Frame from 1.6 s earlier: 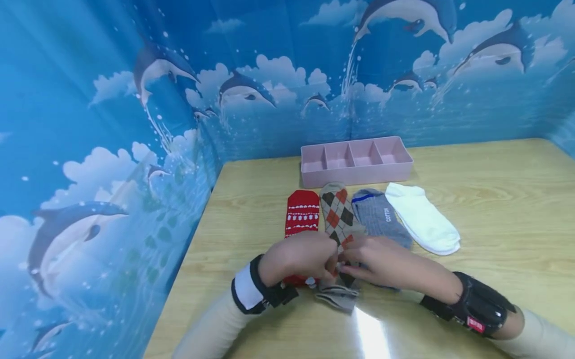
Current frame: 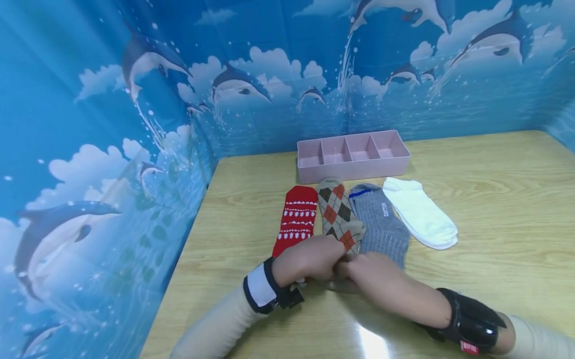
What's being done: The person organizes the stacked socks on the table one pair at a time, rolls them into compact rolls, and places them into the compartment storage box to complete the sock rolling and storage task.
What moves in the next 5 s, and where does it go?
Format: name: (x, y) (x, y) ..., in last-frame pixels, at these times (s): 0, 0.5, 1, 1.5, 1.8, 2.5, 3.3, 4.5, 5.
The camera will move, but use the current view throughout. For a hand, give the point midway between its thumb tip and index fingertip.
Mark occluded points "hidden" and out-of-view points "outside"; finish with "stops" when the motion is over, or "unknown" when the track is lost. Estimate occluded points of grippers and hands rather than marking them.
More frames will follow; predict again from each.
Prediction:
pair of beige argyle socks: (342, 234) (342, 233) (342, 232) (342, 231) (341, 231) (340, 230) (337, 223) stops
left hand: (334, 274) (335, 271) (330, 277) (332, 272) (330, 267) (335, 262) (330, 265) (330, 259) (329, 257)
right hand: (338, 281) (345, 284) (348, 283) (343, 269) (343, 274) (341, 274) (347, 265) (341, 264) (343, 258)

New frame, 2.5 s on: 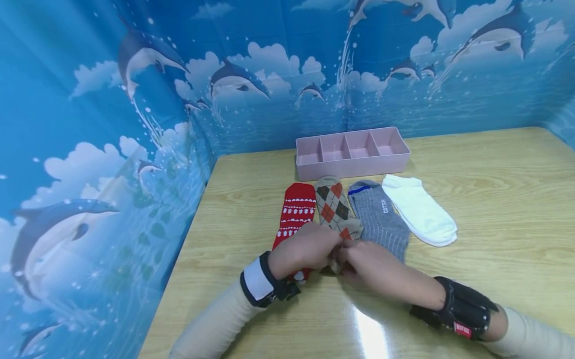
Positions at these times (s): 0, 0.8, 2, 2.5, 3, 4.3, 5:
pair of beige argyle socks: (340, 227) (336, 220) (335, 220) (335, 217) (335, 217) (335, 213) (335, 212)
left hand: (334, 260) (330, 263) (329, 257) (328, 255) (333, 248) (336, 246) (334, 238)
right hand: (340, 272) (346, 263) (340, 262) (342, 255) (348, 257) (343, 245) (343, 245)

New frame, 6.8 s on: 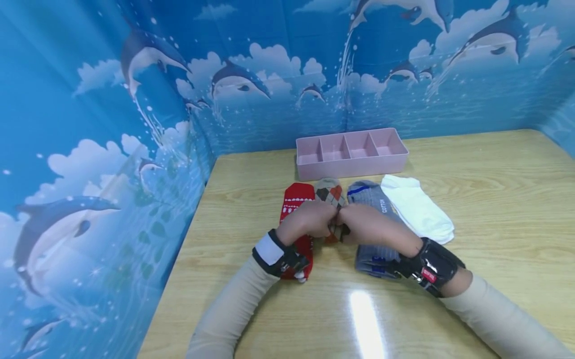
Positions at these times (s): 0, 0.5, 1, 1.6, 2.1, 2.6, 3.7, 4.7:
right hand: (346, 236) (348, 235) (337, 228) (343, 235) (343, 229) (341, 227) (344, 230) (341, 224)

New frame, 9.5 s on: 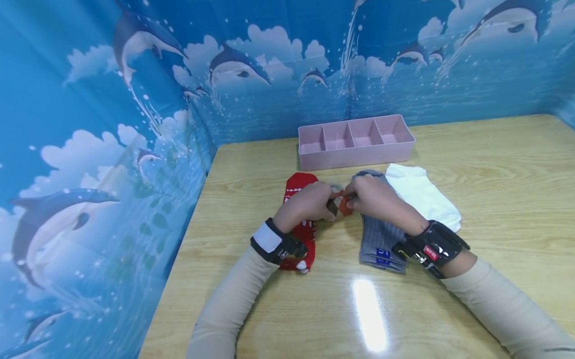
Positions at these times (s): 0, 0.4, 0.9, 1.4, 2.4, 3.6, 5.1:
left hand: (333, 214) (336, 211) (336, 208) (335, 202) (335, 209) (333, 205) (332, 205)

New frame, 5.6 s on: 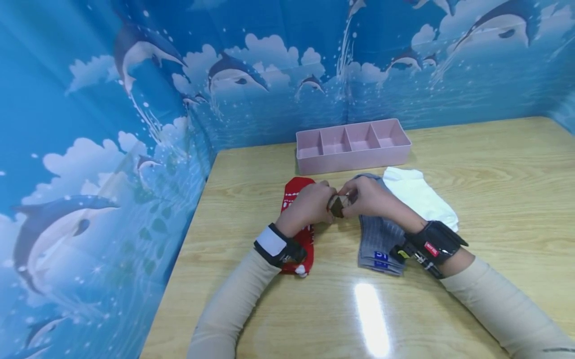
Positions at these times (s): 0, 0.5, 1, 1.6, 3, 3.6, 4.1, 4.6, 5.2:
pair of beige argyle socks: (340, 203) (339, 203) (340, 199) (337, 186) (309, 131) (304, 147) (303, 152) stops
left hand: (334, 210) (332, 211) (333, 210) (333, 185) (293, 156) stops
right hand: (341, 206) (341, 202) (341, 196) (332, 185) (310, 135) (302, 151) (300, 155) (303, 157) (311, 158)

